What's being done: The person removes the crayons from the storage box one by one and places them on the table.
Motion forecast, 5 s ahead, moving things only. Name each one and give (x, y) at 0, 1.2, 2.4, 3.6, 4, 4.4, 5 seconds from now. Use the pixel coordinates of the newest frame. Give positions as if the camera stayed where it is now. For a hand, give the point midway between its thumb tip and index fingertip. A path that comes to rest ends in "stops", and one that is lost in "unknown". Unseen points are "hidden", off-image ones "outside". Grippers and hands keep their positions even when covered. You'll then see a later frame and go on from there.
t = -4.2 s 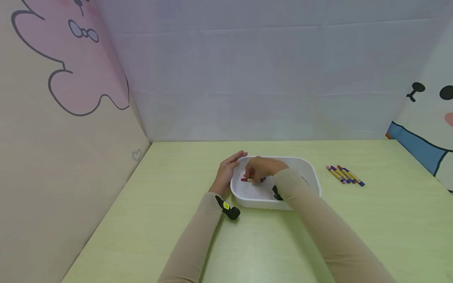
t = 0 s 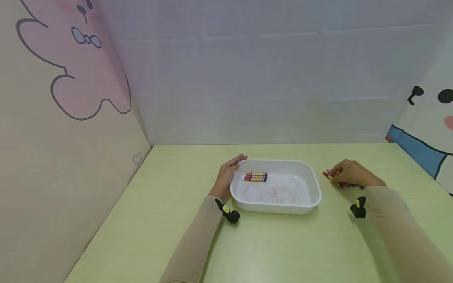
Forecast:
right hand: (329, 179) (325, 164) (269, 162) (255, 181) stops

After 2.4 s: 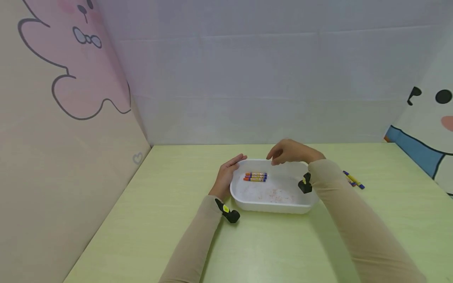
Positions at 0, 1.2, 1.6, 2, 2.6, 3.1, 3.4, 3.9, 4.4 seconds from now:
dark orange crayon: (255, 180) (255, 179) (255, 179) (256, 181) (257, 179) (266, 170) (275, 166) (301, 156) (322, 160)
right hand: (269, 162) (255, 181) (255, 180) (256, 182) (258, 180) (266, 171) (275, 167) (300, 158) (320, 162)

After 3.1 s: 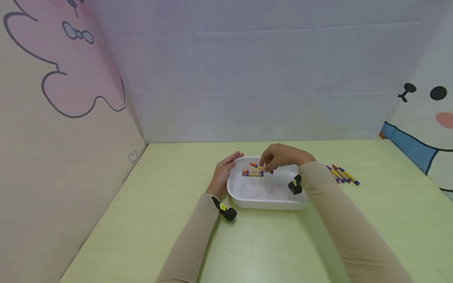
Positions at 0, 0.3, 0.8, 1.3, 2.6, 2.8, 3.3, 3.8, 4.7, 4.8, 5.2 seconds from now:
dark orange crayon: (261, 168) (270, 164) (297, 154) (318, 158) (322, 179) stops
right hand: (262, 170) (271, 165) (296, 156) (316, 160) (323, 181) (322, 179) (319, 169) (308, 157) (273, 157) (269, 159) (260, 167)

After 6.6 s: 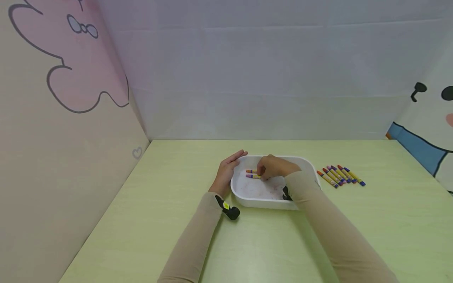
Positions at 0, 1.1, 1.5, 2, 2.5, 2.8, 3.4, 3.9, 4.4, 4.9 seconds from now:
purple crayon: (257, 177) (266, 167) (281, 158) (308, 151) (335, 157) (347, 163) (353, 171) stops
right hand: (260, 178) (269, 169) (284, 160) (310, 154) (337, 160) (352, 167) (357, 173) unknown

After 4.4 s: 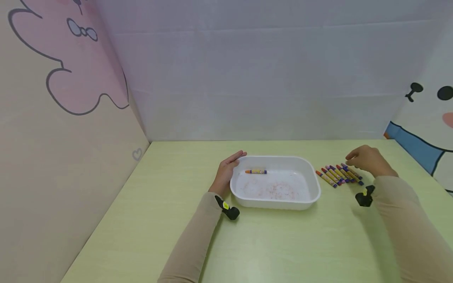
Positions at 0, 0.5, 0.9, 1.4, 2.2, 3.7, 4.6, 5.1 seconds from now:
light orange crayon: (256, 172) (256, 172) (256, 172) (256, 172) (256, 172) (259, 177) (268, 164) (286, 157)

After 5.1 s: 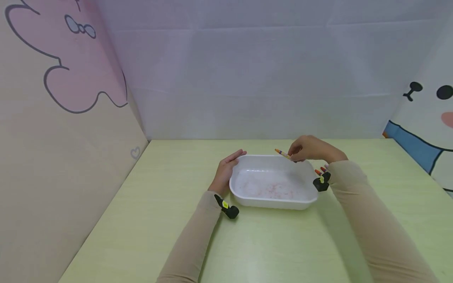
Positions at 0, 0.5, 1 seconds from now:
light orange crayon: (285, 156) (311, 153) (331, 153)
right hand: (289, 158) (313, 156) (333, 156)

